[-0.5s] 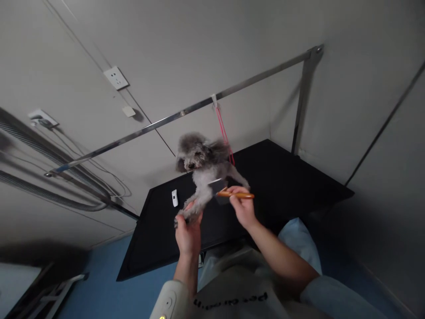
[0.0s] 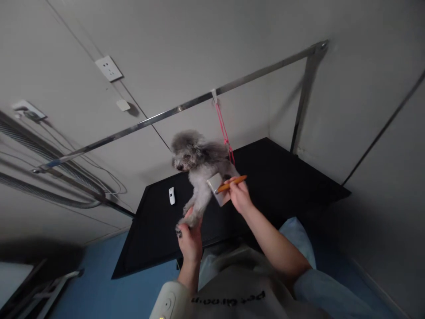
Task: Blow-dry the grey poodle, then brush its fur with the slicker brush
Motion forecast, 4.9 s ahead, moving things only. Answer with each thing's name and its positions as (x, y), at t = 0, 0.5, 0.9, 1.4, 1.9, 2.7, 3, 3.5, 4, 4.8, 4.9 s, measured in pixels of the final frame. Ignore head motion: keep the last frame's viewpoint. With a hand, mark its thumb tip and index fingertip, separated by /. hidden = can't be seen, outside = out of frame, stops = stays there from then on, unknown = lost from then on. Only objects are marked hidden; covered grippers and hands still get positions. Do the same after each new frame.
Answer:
slicker brush with wooden handle: (224, 187) (233, 231) (245, 221) (230, 223) (236, 205) (232, 210) (231, 212) (235, 217) (228, 228) (236, 209) (231, 232)
grey poodle: (203, 167) (222, 174) (233, 178) (238, 180) (234, 177) (233, 182) (232, 181) (230, 182) (225, 184) stops
right hand: (227, 189)/(229, 187) (237, 217)/(237, 217) (248, 209)/(249, 210) (236, 215)/(237, 215) (237, 211)/(237, 210) (227, 205)/(227, 206) (233, 216)/(233, 216) (240, 217)/(240, 214) (236, 214)/(236, 212) (240, 212)/(240, 210) (238, 216)/(238, 214)

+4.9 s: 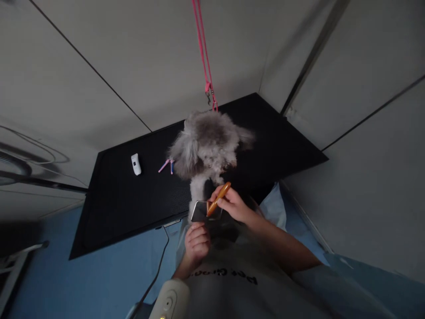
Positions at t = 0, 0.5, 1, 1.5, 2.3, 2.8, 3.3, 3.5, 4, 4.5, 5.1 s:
slicker brush with wooden handle: (210, 210) (216, 204) (226, 196) (220, 192) (224, 180) (206, 204) (197, 203) (192, 189) (208, 181) (211, 191) (197, 192)
grey poodle: (208, 151) (212, 150) (212, 151) (211, 152) (209, 155) (206, 146) (203, 151) (205, 150) (202, 148) (189, 153) (190, 157)
left hand: (198, 221)/(193, 232) (203, 222)/(197, 231) (204, 222)/(198, 231) (203, 223)/(198, 234) (202, 222)/(205, 235) (207, 221)/(206, 231) (206, 221)/(209, 226) (209, 223)/(213, 226) (207, 216)/(209, 223) (205, 216)/(207, 227) (212, 227)/(211, 239)
right hand: (219, 191)/(220, 187) (226, 196)/(226, 194) (230, 195)/(232, 193) (226, 192)/(228, 190) (214, 188)/(215, 188) (209, 199)/(210, 196) (201, 197)/(203, 195) (194, 191)/(195, 188) (208, 192)/(208, 188) (213, 193)/(213, 188) (203, 190)/(204, 188)

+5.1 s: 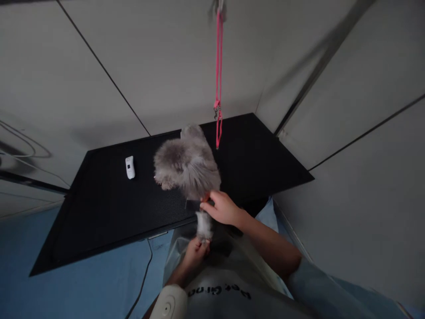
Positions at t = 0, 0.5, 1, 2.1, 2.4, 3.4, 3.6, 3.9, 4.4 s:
slicker brush with wooden handle: (199, 201) (231, 248) (244, 266) (252, 234) (269, 221) (259, 195) (253, 197) (260, 200) (277, 213)
grey poodle: (191, 166) (205, 165) (226, 163) (229, 161) (230, 159) (226, 162) (225, 163) (230, 167) (232, 162)
left hand: (209, 240)/(206, 252) (219, 237)/(216, 244) (232, 182)/(231, 195) (243, 178)/(239, 188) (244, 179)/(241, 188) (238, 185)/(243, 188) (235, 186)/(242, 190) (236, 185)/(244, 191) (240, 180)/(239, 188)
right hand: (206, 200)/(207, 198) (216, 232)/(213, 233) (246, 242)/(239, 253) (254, 227)/(256, 226) (267, 219)/(267, 218) (255, 198)/(255, 195) (256, 200)/(256, 197) (258, 200)/(257, 198) (278, 217)/(277, 214)

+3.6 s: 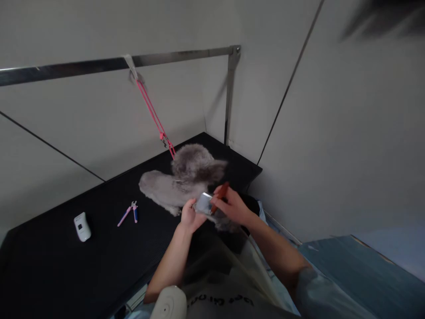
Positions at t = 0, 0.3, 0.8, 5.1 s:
slicker brush with wooden handle: (209, 202) (215, 202) (232, 207) (209, 226)
right hand: (212, 203)/(212, 200) (214, 202)/(213, 201) (233, 209)/(232, 208) (205, 246)/(202, 236)

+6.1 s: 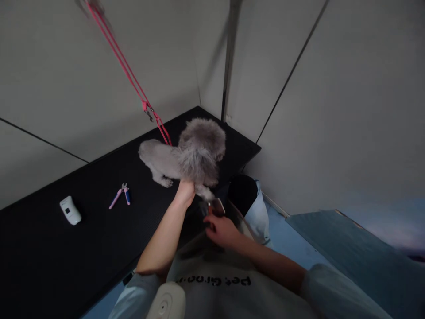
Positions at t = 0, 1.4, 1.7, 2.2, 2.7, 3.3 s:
slicker brush with wooden handle: (212, 211) (203, 222) (196, 237) (198, 208) (194, 241) (208, 201)
grey poodle: (186, 158) (185, 161) (182, 159) (180, 162) (175, 153) (175, 152)
left hand: (200, 168)/(197, 171) (191, 177)/(189, 184) (183, 177)/(181, 185) (186, 188)/(182, 197) (180, 182)/(176, 192) (187, 194)/(185, 184)
right hand: (207, 229)/(201, 221) (207, 240)/(199, 238) (203, 250)/(200, 246) (205, 234)/(204, 230) (210, 252)/(207, 253) (198, 218)/(200, 225)

